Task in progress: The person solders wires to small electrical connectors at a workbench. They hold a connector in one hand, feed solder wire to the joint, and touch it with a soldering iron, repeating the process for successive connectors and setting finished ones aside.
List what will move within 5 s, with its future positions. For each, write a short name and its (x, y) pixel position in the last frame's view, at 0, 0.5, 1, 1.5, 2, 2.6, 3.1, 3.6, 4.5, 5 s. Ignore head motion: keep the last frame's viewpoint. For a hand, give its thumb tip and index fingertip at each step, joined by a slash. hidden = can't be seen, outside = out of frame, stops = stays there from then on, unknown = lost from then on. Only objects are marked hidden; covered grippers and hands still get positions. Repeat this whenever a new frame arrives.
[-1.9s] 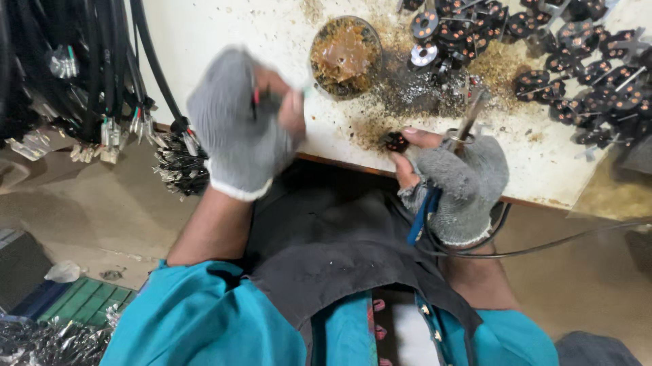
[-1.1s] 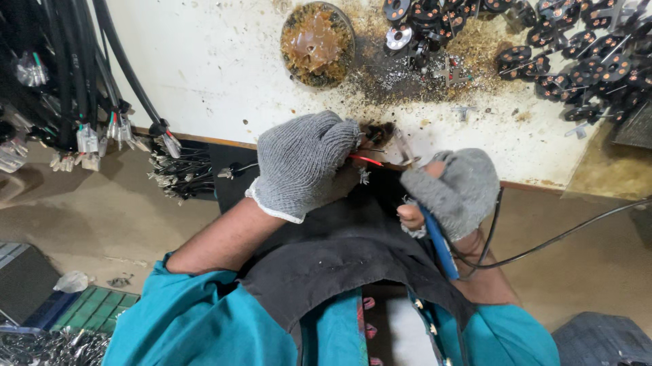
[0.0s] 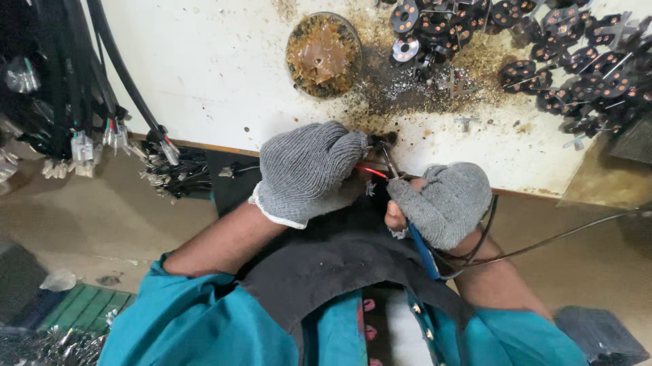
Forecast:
blue-handled soldering iron: (410, 211) (408, 212) (404, 209) (462, 190) (457, 174) (462, 179) (454, 178) (484, 164) (459, 187) (411, 163)
black cable with red and green wires: (359, 168) (358, 165) (358, 164) (359, 164) (363, 169) (358, 172) (366, 179) (231, 101) (328, 193) (345, 157)
round black connector: (376, 142) (375, 142) (377, 141) (379, 142) (377, 143) (384, 142) (375, 137) (234, 30) (366, 159) (365, 146)
left hand: (359, 174)/(364, 140) (360, 168)/(361, 146) (361, 168)/(361, 145) (360, 170)/(364, 140) (366, 169)/(365, 139) (365, 185)/(373, 150) (361, 191)/(361, 174) (271, 94)/(264, 109) (355, 215)/(339, 205) (350, 180)/(343, 157)
right hand: (388, 205)/(397, 206) (390, 204)/(391, 197) (389, 208)/(390, 201) (425, 171)/(434, 186) (383, 172)/(390, 167) (390, 181)/(394, 174) (385, 183)/(394, 177) (412, 162)/(445, 155) (379, 178)/(399, 150) (376, 159)/(378, 144)

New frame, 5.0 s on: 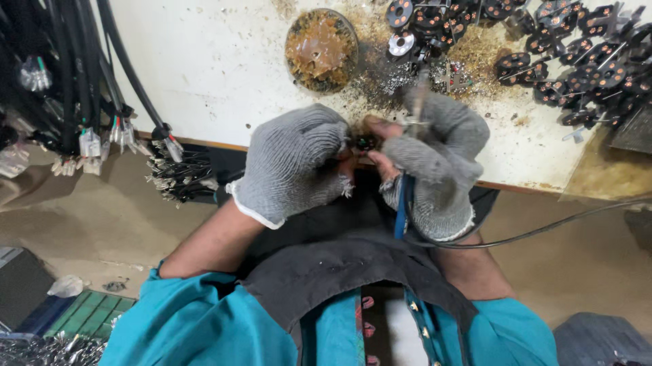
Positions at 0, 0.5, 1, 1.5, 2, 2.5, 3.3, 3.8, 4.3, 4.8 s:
blue-handled soldering iron: (411, 158) (419, 159) (414, 212) (404, 210) (403, 208) (401, 210) (404, 209) (521, 185) (589, 111) (488, 165)
black cable with red and green wires: (344, 153) (352, 147) (351, 147) (355, 148) (358, 148) stops
round black connector: (511, 68) (511, 68) (511, 68) (511, 68) (511, 68) (511, 68) (511, 68) (511, 68) (515, 71) (407, 149)
left hand: (350, 176)/(343, 152) (351, 162)/(350, 137) (354, 156)/(355, 137) stops
right hand: (376, 154)/(377, 139) (374, 152)/(385, 142) (380, 208)/(392, 185) (387, 200)/(397, 219) (383, 204)/(385, 193) (384, 207)/(391, 203) (384, 203)/(387, 192) (464, 158)/(492, 140) (515, 80)/(560, 71) (428, 150)/(442, 140)

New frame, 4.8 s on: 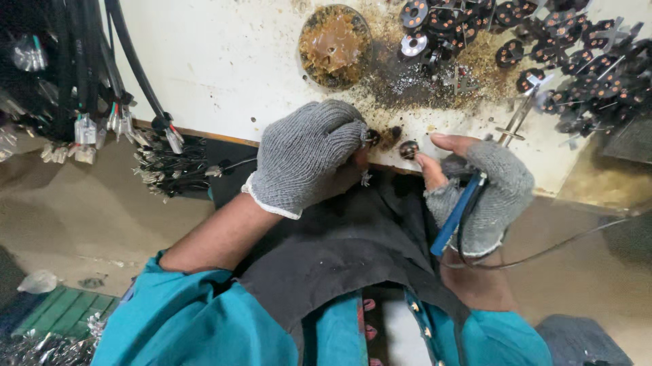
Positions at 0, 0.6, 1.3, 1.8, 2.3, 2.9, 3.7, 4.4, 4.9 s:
blue-handled soldering iron: (487, 168) (417, 188) (481, 196) (412, 215) (428, 205) (428, 172) (438, 167) (455, 168) (449, 177)
round black connector: (409, 149) (375, 159) (446, 116) (446, 116) (446, 116) (431, 121) (413, 127) (391, 148) (390, 152)
right hand: (429, 152)/(443, 142) (392, 186)/(389, 165) (415, 180)/(437, 161) (389, 203)/(396, 196) (400, 200)/(415, 187) (399, 155)/(398, 150) (408, 149)/(405, 131) (397, 149)/(403, 141) (397, 154)/(400, 152)

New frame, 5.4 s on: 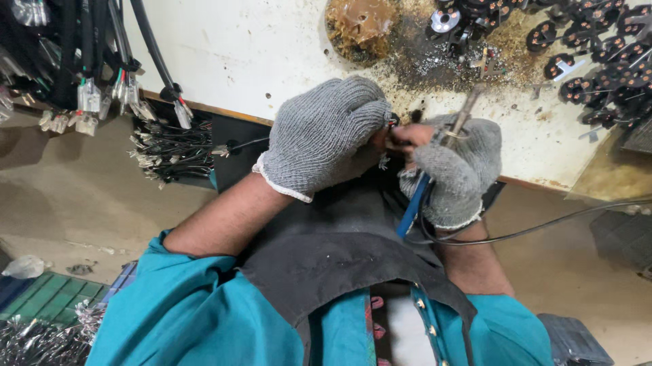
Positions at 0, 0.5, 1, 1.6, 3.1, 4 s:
blue-handled soldering iron: (437, 163) (459, 165) (437, 167) (466, 151) (465, 149) (481, 146)
round black connector: (405, 139) (406, 138) (401, 138) (415, 131) (413, 130) (423, 121)
right hand: (417, 143)/(416, 136) (409, 135)/(411, 126) (413, 151)/(402, 128) (415, 138)/(415, 125) (412, 134)/(425, 127) (420, 125)/(432, 111)

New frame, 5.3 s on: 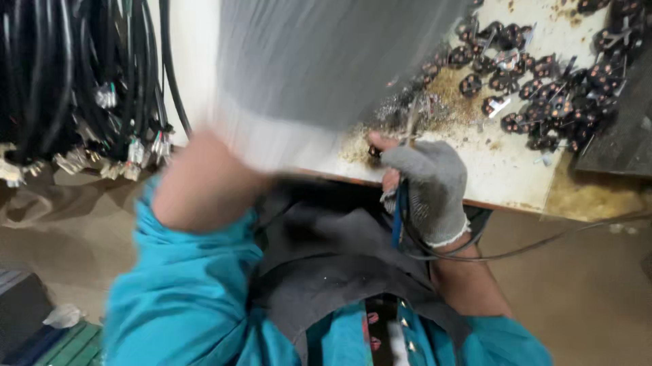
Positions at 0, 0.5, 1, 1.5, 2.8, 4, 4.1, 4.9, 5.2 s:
blue-handled soldering iron: (403, 171) (414, 169) (430, 179) (445, 226) (447, 201) (419, 185) (417, 185) (415, 228) (415, 228)
round black connector: (376, 150) (374, 160) (375, 159) (375, 159) (375, 159) (375, 163) (373, 164) stops
black cable with red and green wires: (168, 71) (179, 85) (145, 91) (347, 200) (348, 193) (266, 106) (267, 104) (345, 166) (346, 165)
left hand: (393, 45)/(428, 2) (188, 84)/(159, 70) (157, 73)/(157, 63) (331, 208)/(327, 192) (362, 205)/(358, 195) (295, 111)/(283, 112) (298, 108)/(284, 107) (356, 184)/(346, 164) (356, 185)/(346, 164)
right hand: (382, 168)/(388, 154) (363, 167)/(388, 160) (367, 164)/(395, 164) (375, 223)/(383, 206) (388, 199)/(401, 206) (383, 180)/(396, 177) (380, 181)/(390, 179) (391, 231)/(402, 203) (393, 223)/(402, 205)

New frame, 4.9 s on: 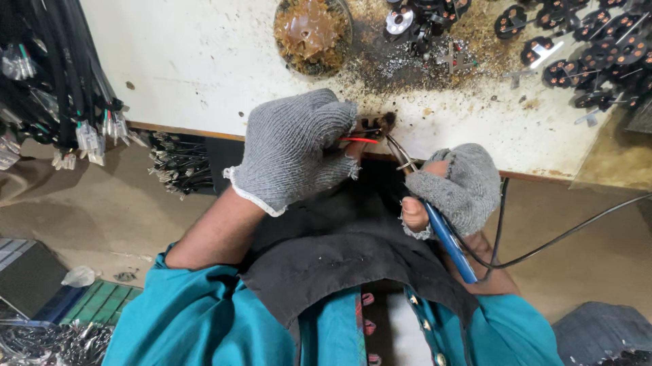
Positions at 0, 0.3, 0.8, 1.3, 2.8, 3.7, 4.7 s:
blue-handled soldering iron: (426, 201) (426, 201) (421, 202) (407, 201) (408, 200) (413, 204) (457, 192)
right hand: (398, 206)/(411, 172) (401, 196)/(410, 175) (395, 191)/(400, 174) (387, 181)/(397, 205) (388, 182)/(397, 188) (385, 181)/(392, 179) (426, 159)/(443, 149)

